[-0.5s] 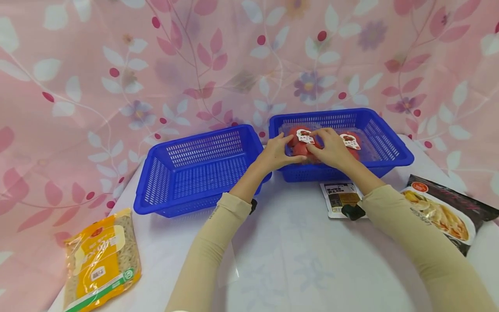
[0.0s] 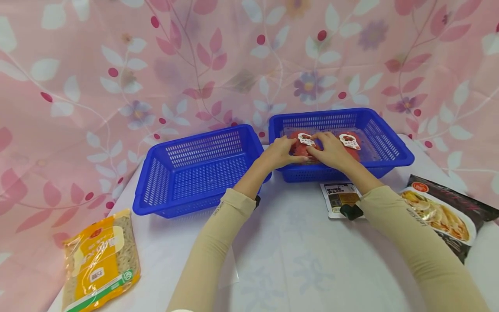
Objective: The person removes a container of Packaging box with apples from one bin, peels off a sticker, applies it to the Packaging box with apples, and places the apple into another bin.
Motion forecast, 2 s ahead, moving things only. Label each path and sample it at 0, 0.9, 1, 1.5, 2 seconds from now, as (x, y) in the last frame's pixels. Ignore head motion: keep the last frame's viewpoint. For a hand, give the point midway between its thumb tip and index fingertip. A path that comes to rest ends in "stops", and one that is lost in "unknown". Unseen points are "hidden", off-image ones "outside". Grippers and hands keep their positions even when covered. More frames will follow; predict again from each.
left hand: (302, 149) (302, 158) (301, 159) stops

